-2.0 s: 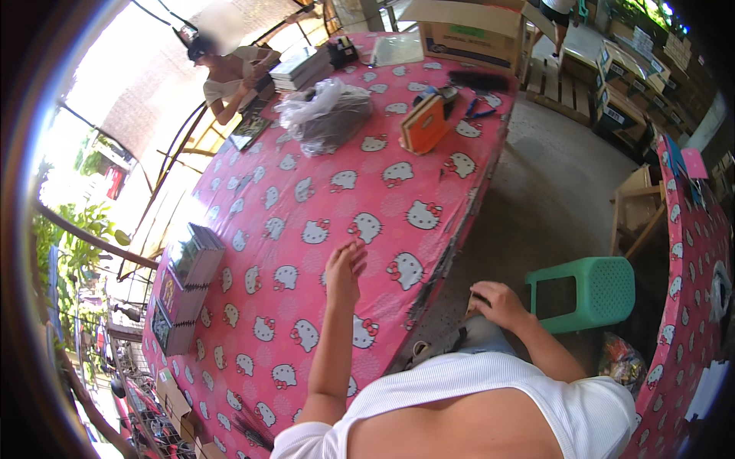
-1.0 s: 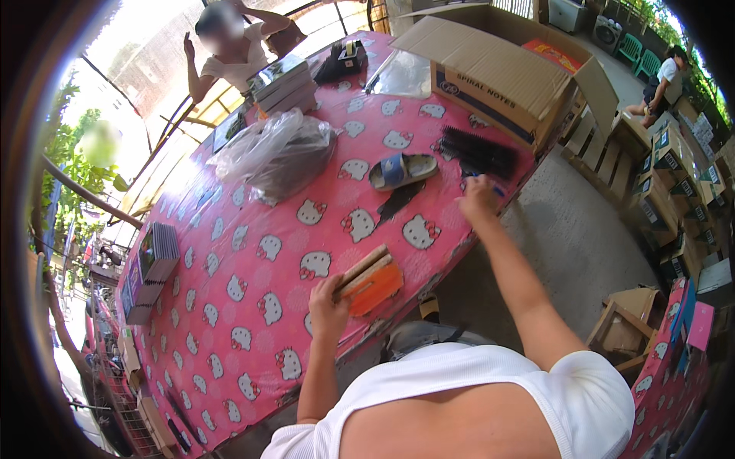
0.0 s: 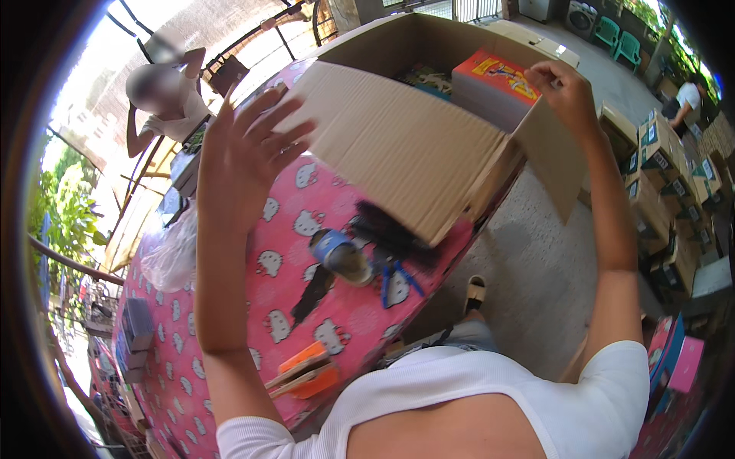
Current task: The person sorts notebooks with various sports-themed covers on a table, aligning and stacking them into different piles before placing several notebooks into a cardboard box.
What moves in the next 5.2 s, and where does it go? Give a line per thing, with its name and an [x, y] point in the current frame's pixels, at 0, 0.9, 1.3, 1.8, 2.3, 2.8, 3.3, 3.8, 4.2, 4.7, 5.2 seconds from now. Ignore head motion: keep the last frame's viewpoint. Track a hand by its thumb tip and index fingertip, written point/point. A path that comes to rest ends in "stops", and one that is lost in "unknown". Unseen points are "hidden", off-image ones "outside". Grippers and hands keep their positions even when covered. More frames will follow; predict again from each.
stack of orange volleyball notebooks: [496, 85] [486, 103] [495, 98] [494, 102] [483, 96] [451, 96] [446, 79] outside [282, 89] [262, 293] [283, 294]
large cardboard box: [431, 120] [429, 116] [438, 115] [442, 118] [446, 117] [437, 127] stops
left hand: [230, 102]/[282, 94] [455, 80]/[458, 92] [461, 56]/[463, 80] [455, 68]/[464, 90] [434, 57]/[455, 90] [439, 58]/[437, 72] [431, 49]/[426, 59] outside [168, 33]/[179, 35] [226, 262]/[236, 261] [256, 270]/[273, 259]
right hand: [524, 78]/[533, 73] [534, 78]/[544, 92] [543, 81]/[544, 94] [543, 83]/[541, 93] [535, 83]/[542, 95] [514, 66]/[515, 69] [456, 49]/[445, 67] outside outside/[251, 10] [258, 287]/[261, 290] [253, 320]/[274, 328]

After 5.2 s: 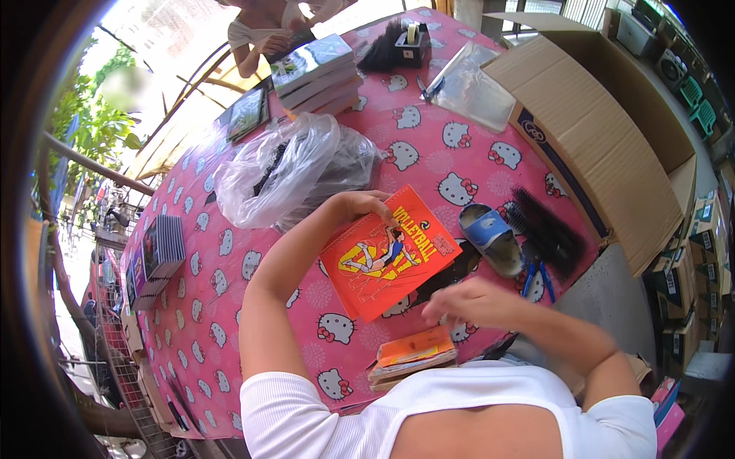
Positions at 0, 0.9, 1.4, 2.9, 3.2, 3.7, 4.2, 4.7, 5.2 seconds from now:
large cardboard box: [597, 143] [596, 140] [652, 171] stops
blue plastic sheet: [645, 166] [645, 166] hidden [714, 152] [718, 320] [673, 385] [679, 393] [657, 405] [657, 403]
brown spiral notebook: hidden hidden hidden hidden [646, 437] [646, 437] [629, 442] [656, 403] [659, 399]
left hand: [390, 223]/[404, 214] [596, 105]/[588, 76] [723, 222]/[717, 223] [652, 110]/[636, 81] [716, 313]/[714, 256] [679, 366]/[678, 360] [677, 393]/[677, 391] [670, 389]/[664, 392] [663, 392]/[666, 386]
right hand: [435, 302]/[425, 306] [636, 413]/[648, 361] [716, 288]/[712, 228] [715, 157]/[721, 143] [715, 329]/[724, 314] [671, 401]/[675, 399] [626, 452]/outside [649, 414]/[644, 421] [649, 427]/[659, 427]

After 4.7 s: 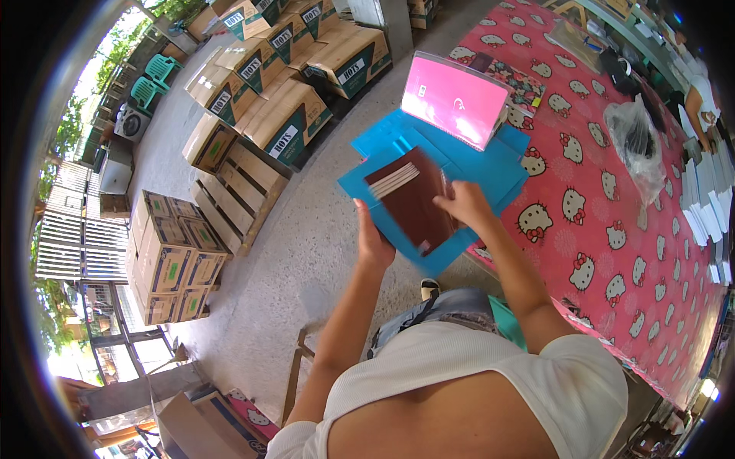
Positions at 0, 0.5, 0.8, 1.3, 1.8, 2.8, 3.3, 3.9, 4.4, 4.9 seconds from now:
large cardboard box: [207, 429] [207, 429] [207, 429] [207, 429] [207, 429] [227, 454] outside outside outside outside
blue plastic sheet: [416, 207] [411, 213] [411, 201] [441, 169] [426, 175] hidden hidden hidden hidden hidden
brown spiral notebook: [415, 201] [402, 217] [404, 203] [443, 167] [435, 180] hidden hidden hidden hidden hidden
pink spiral notebook: [454, 100] [448, 104] [450, 100] [453, 113] [442, 144] hidden hidden hidden hidden hidden
left hand: [377, 201]/[389, 194] [387, 216]/[377, 205] [390, 198]/[379, 188] [431, 163]/[413, 156] [366, 222]/[358, 211] outside outside outside outside outside
right hand: [438, 203]/[456, 194] [467, 146]/[463, 108] [474, 129]/[458, 105] [483, 138]/[463, 113] [433, 175]/[430, 146] [201, 436]/[191, 440] outside/[198, 452] [252, 458]/outside [224, 457]/outside [220, 457]/outside

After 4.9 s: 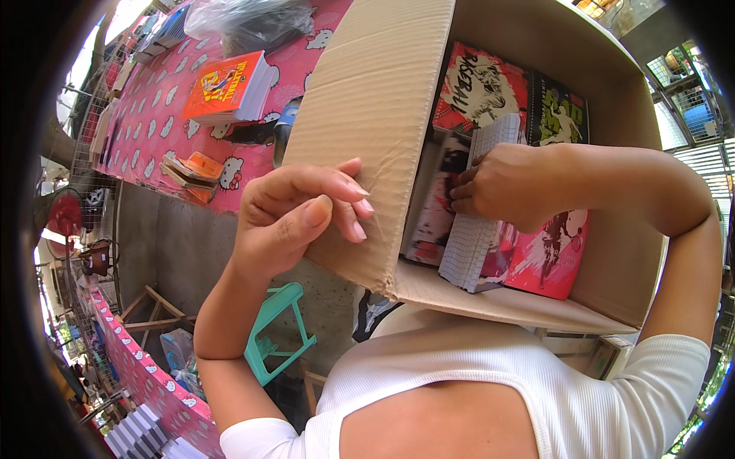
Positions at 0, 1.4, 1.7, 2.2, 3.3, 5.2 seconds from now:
stack of karate notebooks: [482, 212] hidden [101, 233] [129, 268] [112, 168] [143, 154]

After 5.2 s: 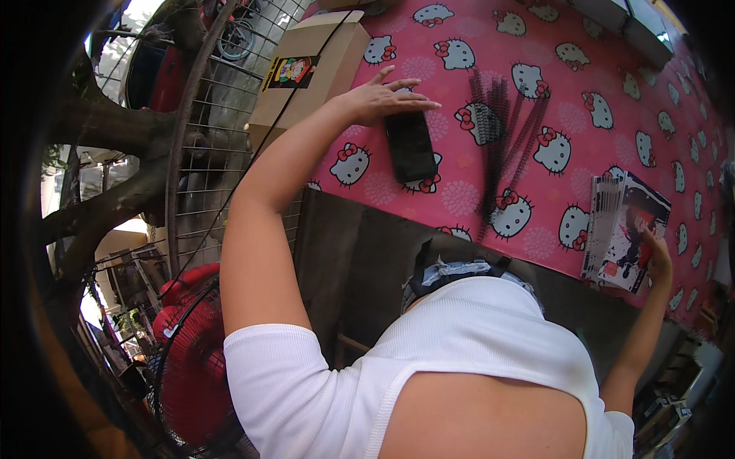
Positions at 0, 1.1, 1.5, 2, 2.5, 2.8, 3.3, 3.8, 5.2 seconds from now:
stack of karate notebooks: [627, 233] [630, 240] [633, 246] [628, 242] [620, 248] [638, 298] [657, 341] [673, 358] [734, 247]
thin bunch of karate notebooks: hidden hidden hidden hidden hidden hidden [663, 309] [720, 303] [729, 275]
left hand: [378, 106]/[435, 110] [355, 106]/[390, 82] [359, 108]/[400, 97] [389, 93]/[410, 82] [622, 248]/[601, 231] [654, 291]/[646, 263] [682, 328]/[680, 327] unknown
right hand: [647, 229]/[643, 227] [649, 234]/[647, 235] [649, 241]/[648, 239] [646, 237]/[643, 231] [650, 255]/[640, 255] [660, 320]/[656, 308] [666, 365]/[666, 354] [676, 384]/[678, 374] unknown

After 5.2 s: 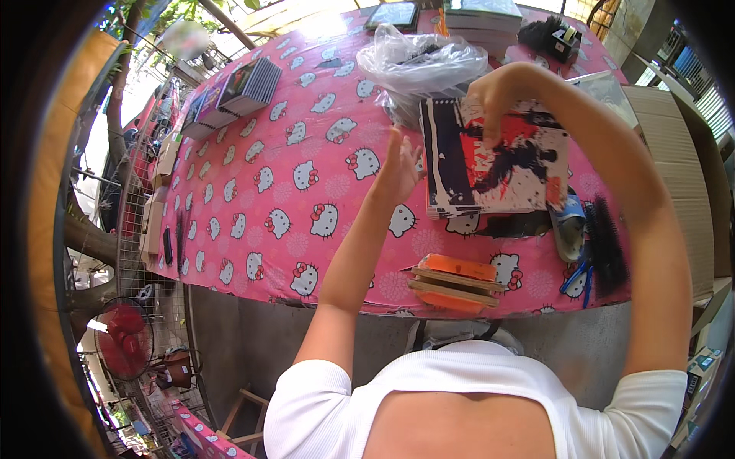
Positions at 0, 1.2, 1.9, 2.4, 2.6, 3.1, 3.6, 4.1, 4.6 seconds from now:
large cardboard box: [680, 184] [684, 232] [678, 229] [673, 217] [675, 215] [673, 218] [674, 211] stops
stack of karate notebooks: [496, 157] hidden hidden [691, 185] stops
stack of karate notebooks: hidden hidden [660, 258] [660, 258] [654, 251] [642, 252] [632, 252] [640, 253] [648, 253]
pink tennis notebook: hidden [713, 251] [714, 246] [697, 240] stops
right hand: [493, 147]/[479, 135] [715, 290]/[731, 272] [711, 299]/[723, 273] [729, 296]/[732, 273] [728, 284]/[729, 267] [726, 285]/[727, 276] stops

